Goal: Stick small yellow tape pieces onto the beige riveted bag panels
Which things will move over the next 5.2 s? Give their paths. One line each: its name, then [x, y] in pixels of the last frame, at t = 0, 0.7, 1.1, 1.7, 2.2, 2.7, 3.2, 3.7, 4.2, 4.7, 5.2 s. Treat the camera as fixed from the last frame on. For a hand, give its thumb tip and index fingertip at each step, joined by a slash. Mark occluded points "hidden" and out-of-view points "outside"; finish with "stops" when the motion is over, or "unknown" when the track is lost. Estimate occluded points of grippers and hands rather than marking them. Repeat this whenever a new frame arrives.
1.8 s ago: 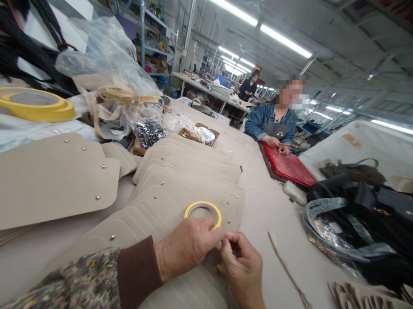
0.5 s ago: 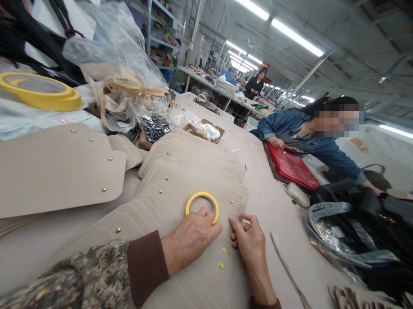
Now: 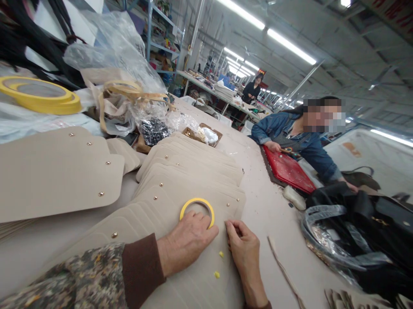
yellow tape roll: [197, 215] [192, 205] [192, 214] [198, 218] [195, 218] [194, 215] [193, 216] [192, 217] [198, 217] stops
left hand: [202, 232]/[207, 239] [199, 221]/[201, 225] [198, 234]/[200, 238] [210, 240]/[218, 227] [205, 237]/[204, 245] [204, 238]/[202, 241] [201, 236]/[201, 240] [201, 237]/[202, 240] [210, 239]/[221, 224] [206, 241]/[207, 241] [206, 238]/[208, 244]
right hand: [228, 224]/[225, 228] [223, 239]/[219, 242] [222, 234]/[220, 234] [218, 241]/[210, 240] [218, 237]/[215, 241] [215, 241]/[217, 249] [219, 240]/[222, 241] [216, 245]/[213, 248] [222, 242]/[217, 238] [221, 242]/[214, 243] [218, 232]/[218, 239]

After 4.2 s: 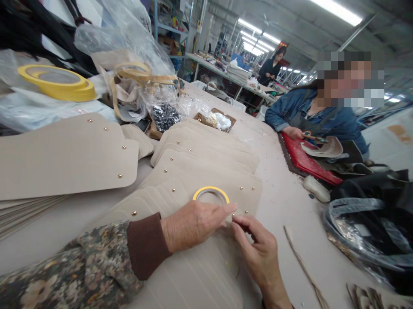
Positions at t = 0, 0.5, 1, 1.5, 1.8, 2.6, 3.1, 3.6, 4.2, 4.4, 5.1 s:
left hand: [223, 223]/[235, 209] [219, 224]/[221, 225] [219, 222]/[221, 228] [215, 219]/[216, 224] [213, 218]/[215, 224] [219, 217]/[227, 217] [223, 223]/[228, 222] [222, 221]/[222, 228] [217, 217]/[216, 220] [216, 216]/[216, 220] [218, 215]/[219, 222]
right hand: [236, 226]/[231, 223] [234, 226]/[228, 227] [232, 217]/[231, 223] [232, 213]/[232, 220] [234, 214]/[237, 214] [232, 227]/[230, 232] [234, 224]/[228, 224] [238, 214]/[237, 220] [233, 212]/[232, 217] [235, 213]/[237, 213] [232, 225]/[230, 233]

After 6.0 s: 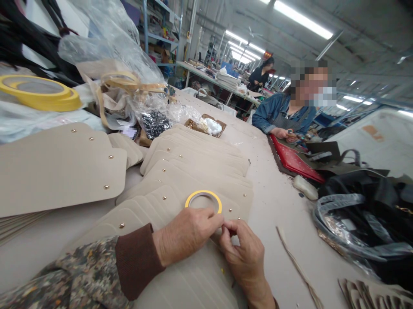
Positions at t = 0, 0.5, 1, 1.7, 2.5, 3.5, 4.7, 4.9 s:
yellow tape roll: [203, 206] [207, 206] [201, 204] [200, 204] [203, 203] [201, 198] stops
left hand: [214, 224]/[213, 230] [216, 224]/[217, 231] [208, 225]/[210, 228] [205, 224]/[209, 229] [217, 222]/[227, 210] [211, 216]/[210, 221] [210, 214]/[212, 218] [211, 214]/[214, 218]
right hand: [228, 228]/[222, 230] [228, 216]/[227, 223] [230, 209]/[230, 214] [231, 213]/[231, 215] [229, 223]/[226, 216] [246, 219]/[246, 224] [239, 219]/[237, 224] [238, 219]/[235, 222]

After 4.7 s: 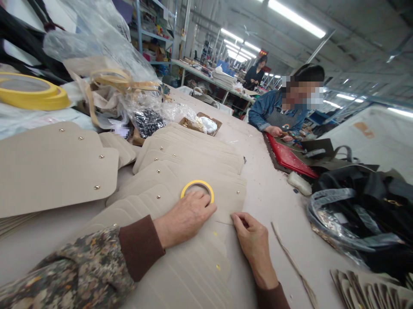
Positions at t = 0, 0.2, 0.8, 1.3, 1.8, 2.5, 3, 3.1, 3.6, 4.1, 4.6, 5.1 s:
yellow tape roll: [197, 196] [197, 195] [207, 200] [208, 203] [208, 201] [200, 195] [196, 197] [196, 198] [203, 198] [203, 201] [201, 192] [200, 194]
left hand: [205, 212]/[207, 216] [206, 212]/[209, 215] [217, 214]/[225, 212] [218, 222]/[223, 221] [215, 218]/[215, 223] [207, 214]/[208, 217] [205, 212]/[207, 216] [206, 213]/[208, 218] [217, 217]/[224, 204] [213, 219]/[212, 223] [208, 210]/[208, 215] [207, 211]/[208, 215]
right hand: [234, 215]/[232, 220] [234, 216]/[230, 219] [236, 219]/[232, 216] [230, 225]/[222, 225] [235, 212]/[235, 219] [227, 211]/[227, 216] [229, 217]/[227, 218] [228, 217]/[225, 219] [228, 221]/[225, 214] [227, 224]/[220, 224] [234, 212]/[233, 218] [230, 211]/[230, 215]

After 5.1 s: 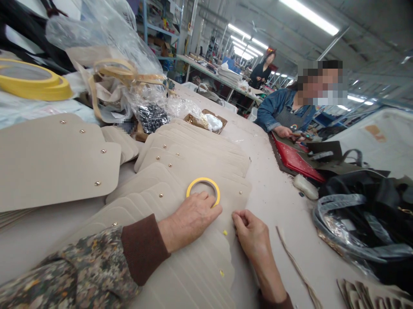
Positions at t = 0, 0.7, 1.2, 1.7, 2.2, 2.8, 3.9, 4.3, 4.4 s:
yellow tape roll: [203, 195] [207, 198] [212, 199] [208, 203] [210, 203] [202, 192] [199, 188] stops
left hand: [211, 213]/[212, 217] [218, 217]/[216, 222] [226, 221]/[235, 211] [220, 221]/[218, 227] [219, 219]/[219, 225] [210, 210]/[211, 214] [208, 204]/[210, 210] [206, 204]/[207, 207] [204, 207]/[207, 209]
right hand: [234, 214]/[234, 217] [232, 222]/[229, 229] [237, 226]/[234, 217] [232, 225]/[227, 226] [227, 217]/[227, 228] [239, 207]/[237, 213] [230, 212]/[227, 219] [225, 209]/[222, 207] [224, 208]/[223, 207]

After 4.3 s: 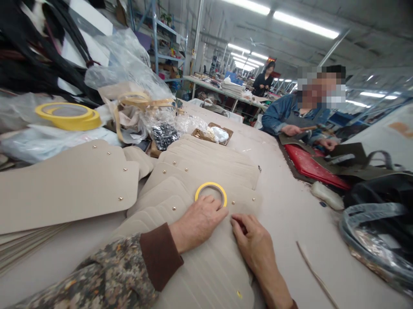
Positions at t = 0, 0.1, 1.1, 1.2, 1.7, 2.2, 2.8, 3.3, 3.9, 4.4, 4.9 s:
yellow tape roll: [210, 198] [211, 201] [218, 211] [219, 211] [220, 213] [210, 206] [210, 207] [218, 206] [219, 206] [219, 214] [209, 203]
left hand: [218, 217]/[219, 220] [217, 220]/[219, 222] [231, 230]/[236, 227] [230, 230]/[233, 231] [229, 227]/[229, 235] [218, 224]/[220, 229] [221, 225]/[222, 229] [226, 226]/[231, 226] [228, 226]/[236, 215] [230, 229]/[230, 236] [217, 223]/[219, 227]
right hand: [237, 222]/[234, 220] [237, 221]/[235, 219] [239, 231]/[234, 232] [240, 230]/[234, 234] [242, 223]/[242, 231] [238, 231]/[239, 241] [241, 235]/[239, 238] [236, 237]/[242, 258] [238, 230]/[232, 229] [239, 223]/[239, 229] [240, 219]/[239, 225]

